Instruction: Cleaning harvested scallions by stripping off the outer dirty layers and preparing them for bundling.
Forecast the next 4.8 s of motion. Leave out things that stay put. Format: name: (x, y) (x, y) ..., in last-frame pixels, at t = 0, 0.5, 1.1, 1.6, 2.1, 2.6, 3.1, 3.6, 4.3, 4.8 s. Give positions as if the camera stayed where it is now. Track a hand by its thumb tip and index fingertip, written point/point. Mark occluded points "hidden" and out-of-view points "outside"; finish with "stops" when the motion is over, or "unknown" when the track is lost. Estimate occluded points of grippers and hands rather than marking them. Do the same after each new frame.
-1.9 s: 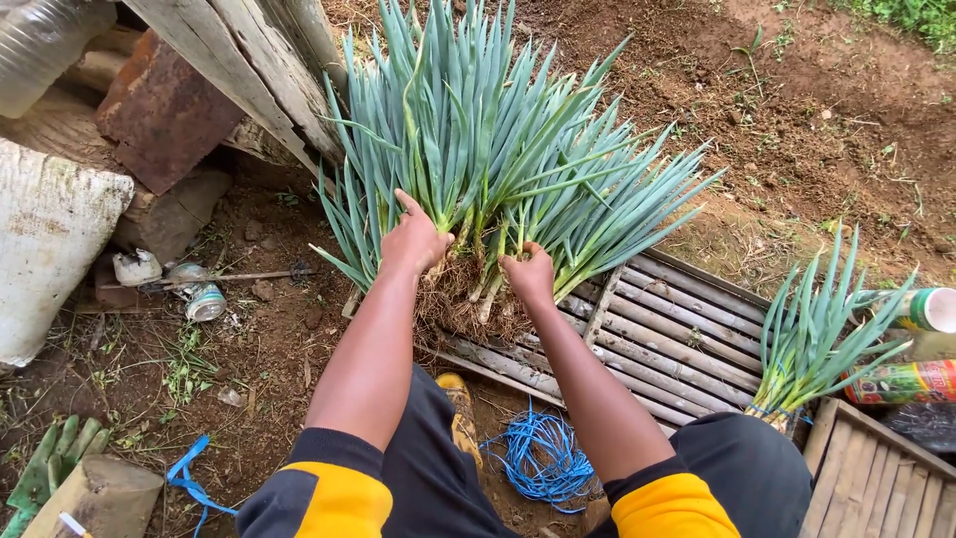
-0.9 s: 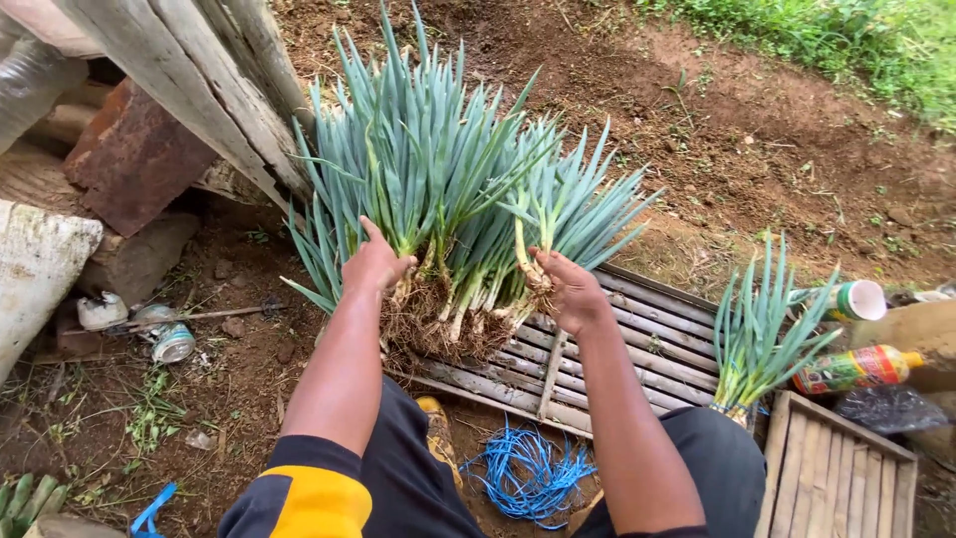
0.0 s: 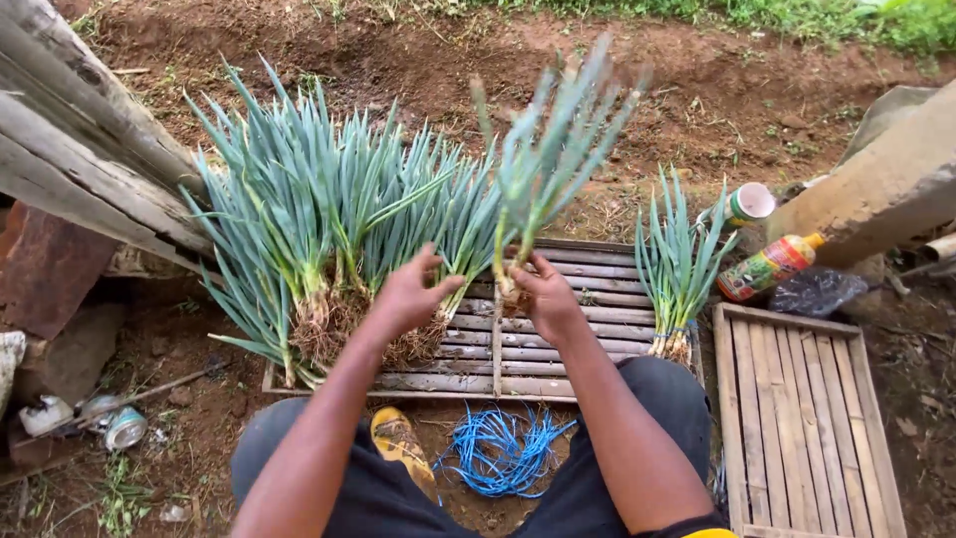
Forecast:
bunch of scallions: (538, 187) (456, 213) (359, 187) (299, 168) (279, 151) (277, 151) (282, 156) (286, 155) (294, 158) (331, 164)
small clump of scallions: hidden hidden hidden hidden hidden (354, 218) (383, 221) (382, 221) (371, 188) (464, 163)
left hand: (466, 278)/(432, 246) (512, 287)/(475, 279) (393, 209)/(379, 219) (339, 200)/(331, 198) (323, 195)/(312, 194) (319, 188)/(300, 186) (325, 193)/(304, 191) (330, 198)/(317, 200) (334, 196)/(318, 197) (365, 217)/(350, 218)
right hand: (516, 271)/(514, 251) (463, 321)/(471, 276) (494, 298)/(486, 282) (435, 333)/(430, 325) (373, 277)/(378, 272) (375, 274)/(380, 270) (404, 275)/(407, 270) (394, 274)/(407, 272) (395, 248)/(411, 256) (458, 225)/(470, 232)

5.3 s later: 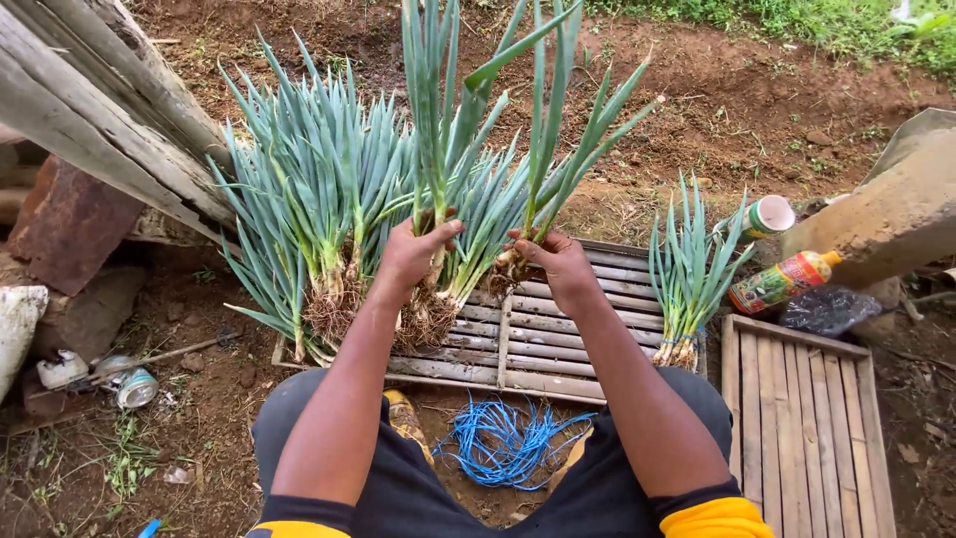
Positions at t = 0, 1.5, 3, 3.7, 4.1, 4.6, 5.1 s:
bunch of scallions: (433, 157) (449, 162) (485, 162) (498, 171) (502, 173) (493, 177) (460, 164)
small clump of scallions: (550, 172) (576, 187) (579, 199) (526, 187) (520, 190) (535, 202) (559, 202)
left hand: (464, 222)/(455, 227) (487, 222)/(483, 231) (507, 229)/(500, 228) (521, 251)/(509, 237) (523, 247)/(502, 231) (522, 235)/(516, 242) (489, 209)/(485, 220)
right hand: (516, 242)/(514, 235) (545, 257)/(539, 238) (529, 253)/(532, 246) (518, 273)/(520, 274) (514, 268)/(515, 273) (520, 266)/(516, 261) (523, 262)/(516, 257)

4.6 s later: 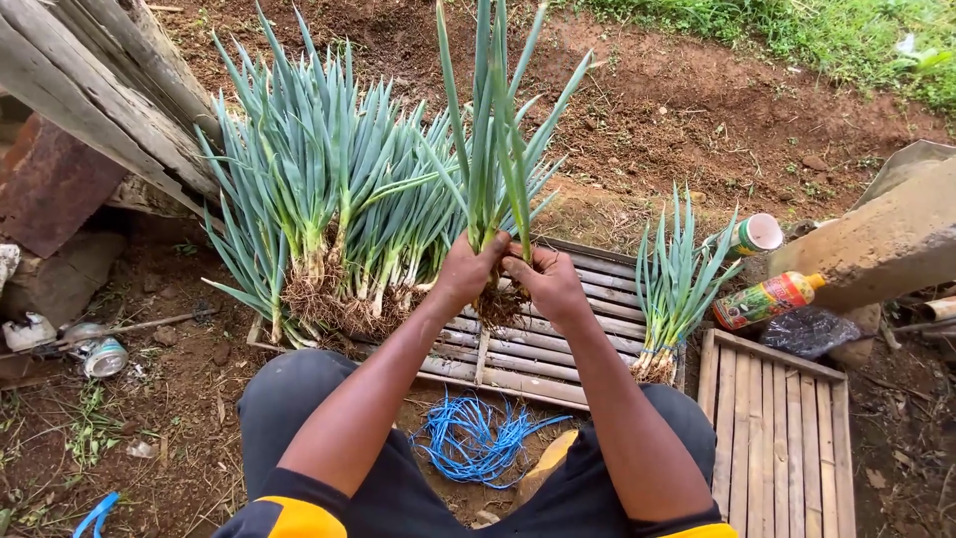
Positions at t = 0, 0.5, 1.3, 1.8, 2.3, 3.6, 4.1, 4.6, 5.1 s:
bunch of scallions: (485, 172) (452, 156) (433, 144) (434, 152) (437, 152) (407, 120) (436, 120) (464, 145) (486, 169)
small clump of scallions: (518, 194) (544, 194) (498, 205) (482, 221) (489, 225) (568, 223) (657, 119) (602, 180) (564, 192)
left hand: (510, 233)/(504, 240) (478, 203)/(474, 214) (462, 194)/(455, 200) (455, 197)/(453, 209) (459, 200)/(453, 210) (429, 158)/(423, 165) (450, 167)/(446, 174) (479, 187)/(478, 197) (502, 209)/(499, 218)
right hand: (505, 262)/(502, 258) (508, 258)/(502, 253) (480, 268)/(479, 247) (472, 273)/(475, 261) (486, 279)/(485, 272) (552, 268)/(542, 254) (629, 156)/(640, 161) (564, 223)/(566, 222) (545, 236)/(533, 212)

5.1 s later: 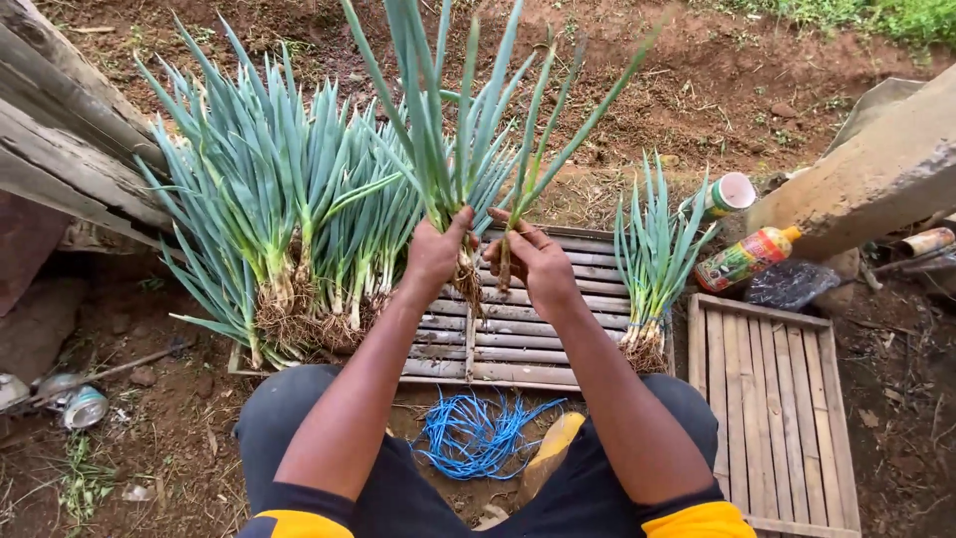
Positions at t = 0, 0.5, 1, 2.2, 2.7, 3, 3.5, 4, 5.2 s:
bunch of scallions: (444, 172) (454, 171) (460, 172) (402, 165) (406, 167) (400, 168) (399, 177) (384, 168) (388, 166)
small clump of scallions: (526, 187) (503, 170) hidden hidden hidden hidden hidden hidden hidden
left hand: (465, 211)/(465, 219) (475, 221)/(469, 221) (484, 229)/(475, 232) (435, 204)/(433, 211) (440, 207)/(432, 209) (436, 207)/(432, 214) (431, 206)/(435, 218) (410, 194)/(417, 204) (432, 196)/(420, 198)
right hand: (512, 234)/(497, 211) (487, 237)/(479, 210) (479, 241)/(479, 230) (479, 256)/(478, 255) (472, 267)/(466, 248) (471, 268)/(472, 266) (471, 266)/(466, 270) (498, 327)/(488, 335) (473, 273)/(471, 270)

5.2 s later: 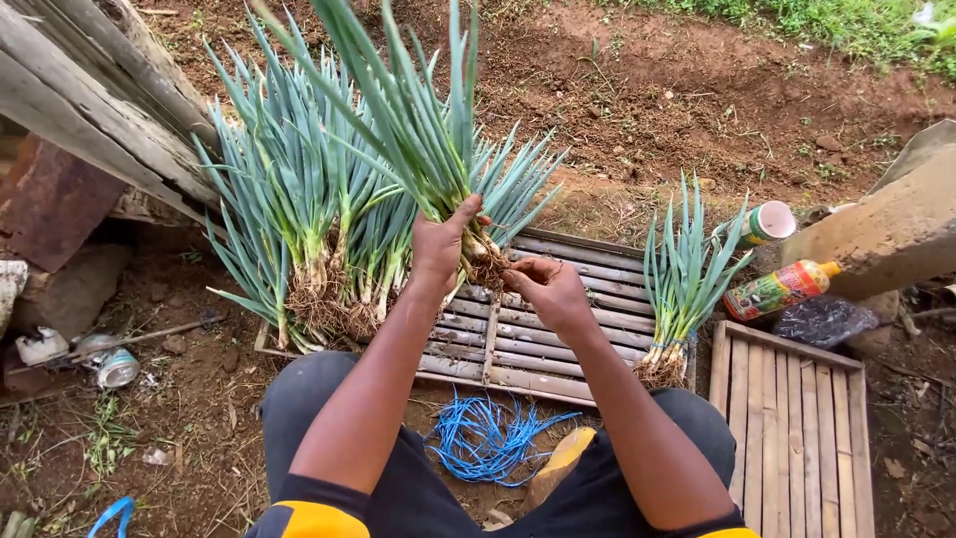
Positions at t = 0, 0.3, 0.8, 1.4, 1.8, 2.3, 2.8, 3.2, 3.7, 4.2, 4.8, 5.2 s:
bunch of scallions: (433, 164) (420, 160) (434, 170) (438, 172) (421, 162) (467, 167) (485, 170) (458, 169) (483, 175) (434, 144) (480, 173) (493, 179)
left hand: (474, 197)/(461, 198) (458, 188)/(444, 193) (478, 193)/(485, 208) (476, 197)/(460, 207) (462, 192)/(457, 196) (499, 216)/(495, 214) (527, 243)/(511, 232) (490, 209)/(515, 213) (520, 210)/(525, 211) (467, 181)/(472, 207) (521, 218)/(509, 227) (538, 243)/(519, 246)
right hand: (507, 276)/(505, 273) (515, 295)/(511, 296) (491, 268)/(498, 256) (508, 272)/(507, 269) (572, 277)/(563, 255) (520, 260)/(515, 235) (495, 276)/(493, 262) (546, 254)/(537, 251) (518, 266)/(516, 241) (523, 318)/(515, 318) (499, 282)/(495, 264) (494, 285)/(489, 285)

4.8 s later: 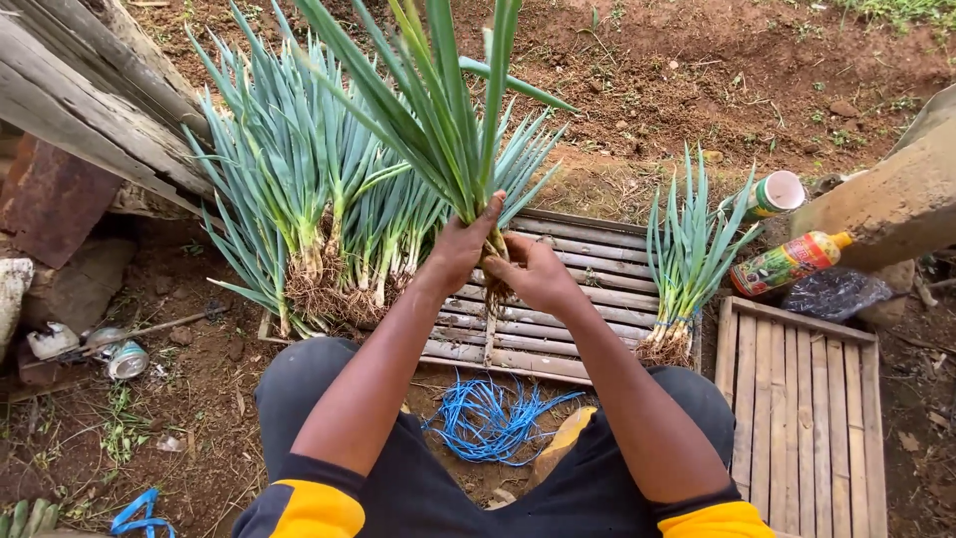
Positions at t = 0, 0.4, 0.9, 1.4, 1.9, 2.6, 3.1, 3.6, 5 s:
bunch of scallions: (466, 157) (481, 163) (484, 171) (445, 159) (445, 172) (432, 168) (426, 164) (439, 158) (504, 178)
strand of blue twine: hidden hidden hidden hidden hidden (496, 386) (493, 375) (516, 312) (517, 268)
left hand: (509, 202)/(500, 212) (526, 226)/(510, 231) (536, 227)/(520, 235) (474, 180)/(468, 199) (478, 186)/(473, 194) (466, 187)/(461, 199) (456, 174)/(451, 191) (468, 190)/(464, 205) (532, 246)/(513, 238)
right hand: (487, 267)/(485, 249) (485, 272)/(481, 272) (487, 265)/(486, 273) (544, 269)/(545, 255) (493, 376)/(510, 383) (497, 377)/(506, 382) (489, 367)/(499, 374) (505, 286)/(506, 287) (505, 253)/(505, 266)

